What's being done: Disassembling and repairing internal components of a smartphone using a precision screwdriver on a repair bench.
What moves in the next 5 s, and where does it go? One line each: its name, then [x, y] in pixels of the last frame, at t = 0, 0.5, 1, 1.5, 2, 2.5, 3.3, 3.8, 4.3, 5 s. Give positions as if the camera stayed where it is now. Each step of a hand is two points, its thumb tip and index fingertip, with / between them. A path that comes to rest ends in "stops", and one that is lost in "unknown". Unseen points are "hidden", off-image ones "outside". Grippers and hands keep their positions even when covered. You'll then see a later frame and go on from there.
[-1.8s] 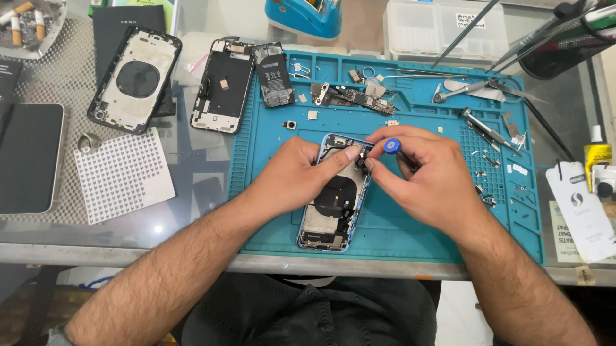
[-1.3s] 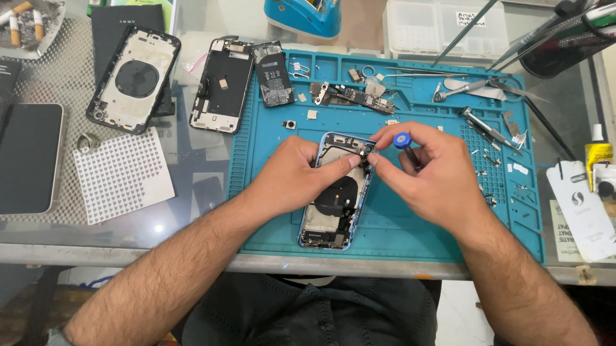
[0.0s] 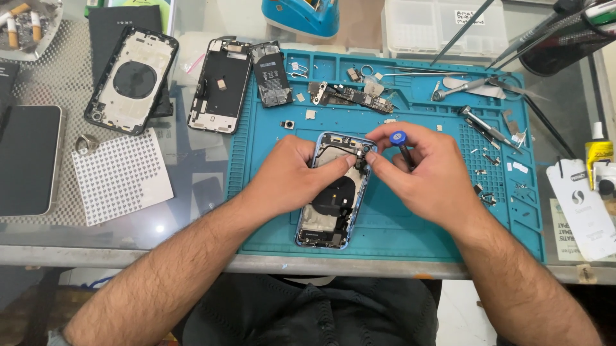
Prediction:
open light-blue phone housing: [334, 190] [333, 190] [332, 191] [331, 192] [330, 192] [331, 192] [317, 182] [310, 188] [348, 177] [357, 180]
precision screwdriver with blue cap: [406, 153] [406, 152] [405, 153] [404, 155] [402, 156] [404, 155] [400, 158] [403, 200] [415, 206] [396, 218]
left hand: [352, 162]/[316, 181] [353, 161]/[323, 182] [350, 156]/[319, 182] [348, 156]/[310, 178] [349, 157]/[313, 179] [351, 157]/[319, 182] [342, 190]/[336, 139] [337, 199]/[332, 158] [355, 186]/[369, 135] [347, 183]/[372, 156]
right hand: [370, 156]/[366, 143] [368, 158]/[366, 143] [368, 158]/[366, 143] [366, 161]/[364, 145] [363, 162]/[363, 143] [365, 162]/[364, 145] [359, 169]/[360, 149] [363, 193]/[360, 185] [379, 194]/[377, 191] [370, 203]/[374, 201]

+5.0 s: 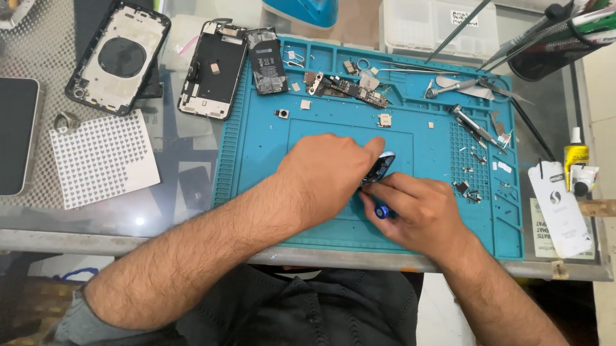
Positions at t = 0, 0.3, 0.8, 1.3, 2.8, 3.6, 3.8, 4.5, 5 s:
precision screwdriver with blue cap: [388, 211] [386, 210] [389, 208] [504, 154] [483, 139] [456, 138] [457, 138] [448, 162] [391, 171]
left hand: [341, 175]/[367, 149] [341, 174]/[367, 148] [341, 175]/[370, 147] [325, 178]/[364, 160] [323, 177]/[366, 158] [327, 176]/[368, 156] [326, 176]/[367, 156] [328, 178]/[365, 157] [343, 179]/[362, 165]
right hand: [363, 195]/[367, 193] [363, 193]/[367, 193] [365, 192]/[367, 191] [501, 150]/[491, 126] [459, 152]/[513, 114] [438, 150]/[482, 106] [440, 150]/[484, 107] [426, 180]/[485, 129] [375, 186]/[410, 149]

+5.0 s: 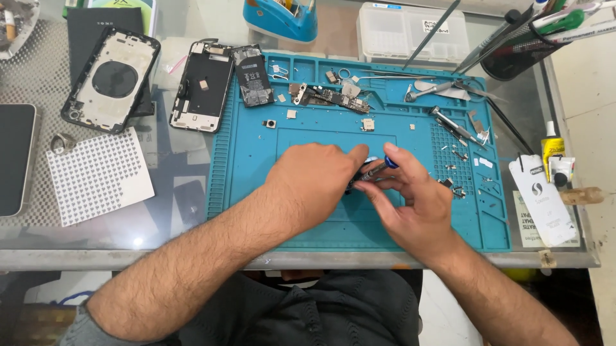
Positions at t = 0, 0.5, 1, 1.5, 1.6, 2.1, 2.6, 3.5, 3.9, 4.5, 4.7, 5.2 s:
precision screwdriver with blue cap: [373, 171] [368, 171] [367, 171] [365, 170] [363, 170] [365, 169] [363, 167] [363, 168] [374, 174] [434, 124] [447, 125] [447, 125]
left hand: [330, 182]/[348, 168] [332, 182]/[349, 166] [333, 180]/[350, 165] [331, 182]/[352, 162] [334, 181]/[353, 161] [328, 180]/[352, 162] [321, 184]/[340, 170] [319, 179]/[335, 171] [318, 178]/[334, 166] [331, 186]/[330, 164] stops
right hand: [361, 187]/[389, 149] [357, 185]/[382, 149] [356, 185]/[379, 151] [355, 183]/[376, 153] [354, 183]/[375, 153] [358, 177]/[373, 152] [365, 170]/[368, 146] [362, 172]/[369, 150] [363, 183]/[383, 155] [417, 145]/[453, 95] [430, 144]/[472, 96] [430, 142]/[471, 94]

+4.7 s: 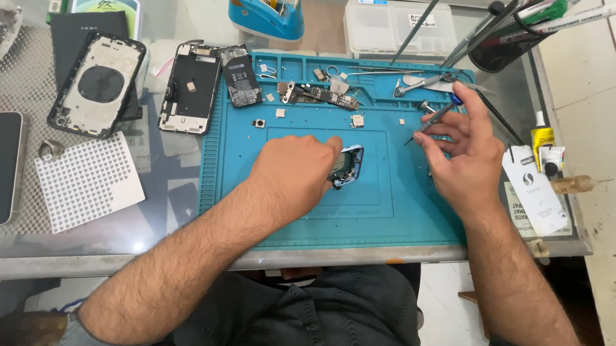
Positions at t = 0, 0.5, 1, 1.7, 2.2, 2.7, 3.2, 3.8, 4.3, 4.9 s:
precision screwdriver with blue cap: [434, 118] [434, 118] [433, 118] [418, 120] [424, 117] [424, 118] [398, 148] [351, 165] [348, 165] [335, 168]
left hand: [322, 184]/[320, 159] [323, 186]/[320, 160] [323, 184]/[321, 160] [321, 183]/[322, 160] [321, 183]/[321, 160] [320, 182]/[321, 160] [316, 186]/[331, 156] [310, 185]/[330, 163] stops
right hand: [419, 137]/[457, 88] [418, 135]/[455, 86] [418, 134]/[463, 83] [403, 135]/[442, 87] [407, 131]/[451, 85] [408, 132]/[451, 86] [376, 171]/[427, 111] [336, 184]/[364, 138] [336, 184]/[361, 139] [329, 183]/[341, 148]

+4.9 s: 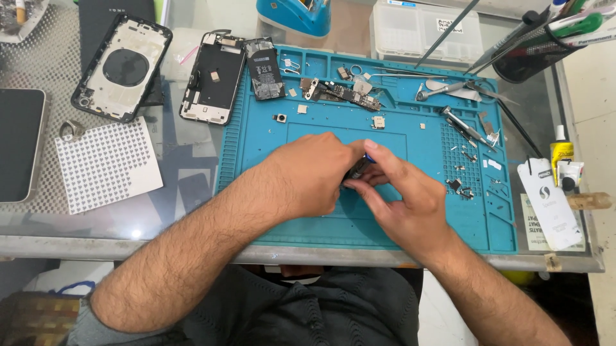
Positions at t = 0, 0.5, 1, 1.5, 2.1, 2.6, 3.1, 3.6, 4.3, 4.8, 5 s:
precision screwdriver with blue cap: [359, 168] [363, 163] [359, 169] [358, 168] [361, 162] [388, 152] [400, 142] [372, 151] [369, 153] [364, 154] [362, 154]
left hand: [328, 185]/[354, 165] [328, 186]/[349, 167] [330, 183]/[349, 166] [332, 182]/[346, 168] [331, 172]/[338, 163] [333, 165]/[334, 154] [333, 161]/[327, 152] [334, 167]/[335, 154] [334, 167]/[330, 168] [336, 167]/[332, 167] [336, 169]/[336, 160]
right hand: [350, 182]/[369, 148] [358, 172]/[370, 138] [360, 175]/[363, 148] [356, 175]/[364, 147] [353, 172]/[369, 140] [372, 166]/[408, 123] [383, 157]/[423, 114] [358, 164]/[384, 126] [358, 165]/[381, 130] [361, 166]/[374, 133] [361, 165]/[369, 131]

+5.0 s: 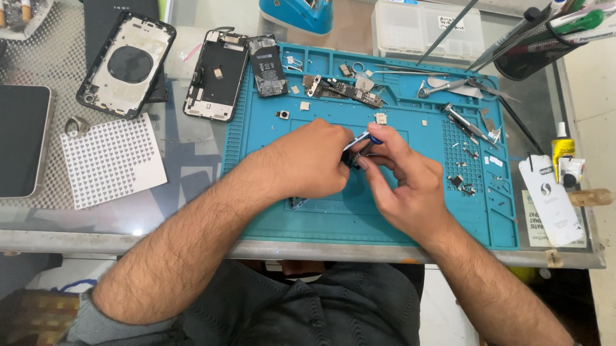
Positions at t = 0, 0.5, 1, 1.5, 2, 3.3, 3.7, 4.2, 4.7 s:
precision screwdriver with blue cap: [365, 150] [365, 153] [361, 153] [361, 150] [363, 151] [383, 146] [379, 146] [371, 145] [364, 149]
left hand: [339, 164]/[339, 156] [329, 180]/[349, 135] [330, 180]/[347, 137] [331, 181]/[344, 140] [330, 180]/[345, 142] [330, 181]/[343, 148] [333, 180]/[345, 147] stops
right hand: [363, 160]/[372, 127] [359, 162]/[368, 132] [361, 157]/[368, 128] [362, 152]/[361, 130] [363, 149]/[363, 129] [380, 147]/[392, 126] [378, 146]/[388, 126] [368, 141]/[375, 122] [362, 147]/[368, 128]

